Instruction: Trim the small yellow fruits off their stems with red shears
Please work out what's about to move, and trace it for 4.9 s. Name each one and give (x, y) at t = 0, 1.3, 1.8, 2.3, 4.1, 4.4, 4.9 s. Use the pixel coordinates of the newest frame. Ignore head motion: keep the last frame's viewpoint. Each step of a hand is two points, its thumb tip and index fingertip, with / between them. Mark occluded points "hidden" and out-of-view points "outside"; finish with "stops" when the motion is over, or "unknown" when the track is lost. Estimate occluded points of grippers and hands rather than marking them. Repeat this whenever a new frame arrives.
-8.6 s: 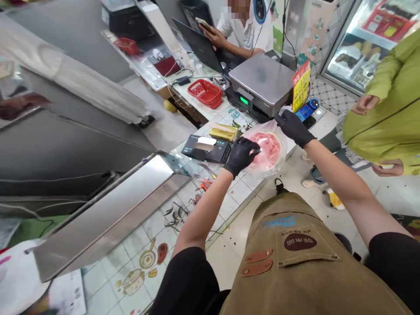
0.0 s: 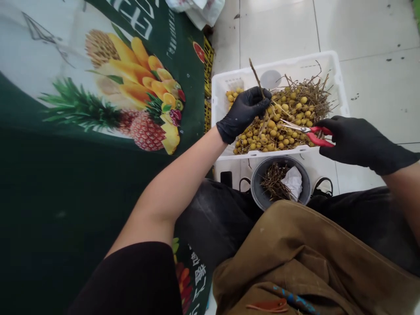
red-handled shears: (311, 132) hidden (295, 124) (293, 136) (323, 133) (309, 135) (330, 118)
long fruit stem: (263, 94) (245, 82) (247, 84) (253, 87) (235, 77) (232, 67) (245, 84)
left hand: (273, 99)/(267, 99) (252, 91)/(252, 83) (253, 92)/(253, 85) (259, 95)/(258, 90) (247, 82)/(242, 76) (243, 73)/(238, 64) (265, 98)/(260, 95)

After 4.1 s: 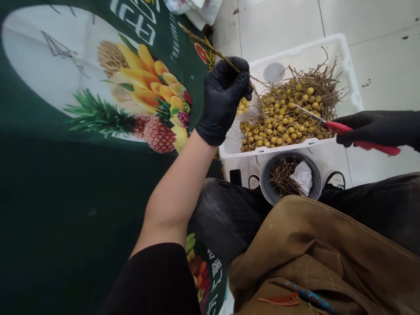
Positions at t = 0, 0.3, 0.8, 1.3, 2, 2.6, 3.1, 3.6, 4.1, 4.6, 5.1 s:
red-handled shears: (331, 125) (317, 128) (338, 108) (366, 72) (382, 52) (368, 87) (368, 87) (332, 111) (329, 110) (325, 117) (316, 120)
long fruit stem: (237, 70) (233, 59) (248, 76) hidden hidden hidden hidden hidden hidden hidden hidden
bunch of branching fruit stems: hidden hidden hidden hidden (324, 84) (328, 73) (304, 61) (277, 82) (281, 84) (274, 73) (272, 73)
left hand: (251, 74)/(244, 69) (246, 65)/(240, 55) (270, 89)/(264, 87) (301, 131)/(303, 120) (326, 92)/(326, 85) (337, 75)/(335, 72) (321, 41)/(303, 47) (288, 78)/(280, 80) (295, 74)/(285, 78) (281, 62)/(275, 68) (278, 65)/(274, 65)
right hand: (335, 139)/(330, 135) (325, 141)/(323, 121) (336, 116)/(343, 118) (359, 92)/(363, 85) (374, 68)/(373, 67) (359, 102)/(362, 104) (363, 103)/(363, 99) (345, 124)/(337, 103) (340, 115)/(336, 106) (334, 126)/(329, 107) (323, 129)/(322, 116)

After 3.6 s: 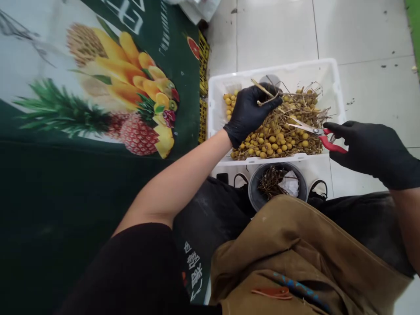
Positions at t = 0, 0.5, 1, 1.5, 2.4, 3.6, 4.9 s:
red-handled shears: (323, 135) (320, 133) (316, 138) (308, 141) (296, 146) (304, 133) (305, 133)
bunch of branching fruit stems: (276, 105) (279, 106) (273, 95) (271, 93) (271, 88) (269, 90) (257, 85)
left hand: (286, 104)/(278, 103) (293, 100)/(283, 101) (281, 88)/(274, 89) (278, 89)/(273, 86) (276, 78)/(271, 81) (272, 83)/(269, 84) (258, 73)/(258, 77)
right hand: (333, 149)/(328, 128) (330, 140)/(326, 130) (324, 149)/(320, 130) (314, 151)/(313, 137) (309, 151)/(305, 148) (310, 143)/(307, 140) (309, 143)/(308, 136)

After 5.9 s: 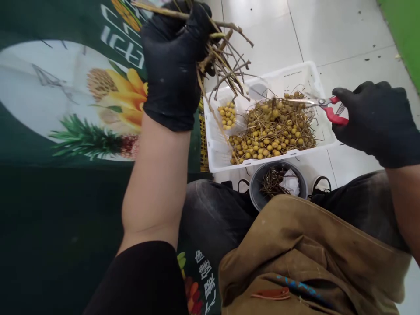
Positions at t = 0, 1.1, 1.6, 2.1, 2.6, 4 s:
red-handled shears: (327, 106) (330, 128) (326, 124) (331, 115) (329, 108) (298, 119)
right hand: (331, 115)/(335, 97) (332, 137)/(332, 125) (325, 136)/(325, 122) (329, 129)/(326, 117) (326, 123)/(324, 117) (297, 118)/(298, 128)

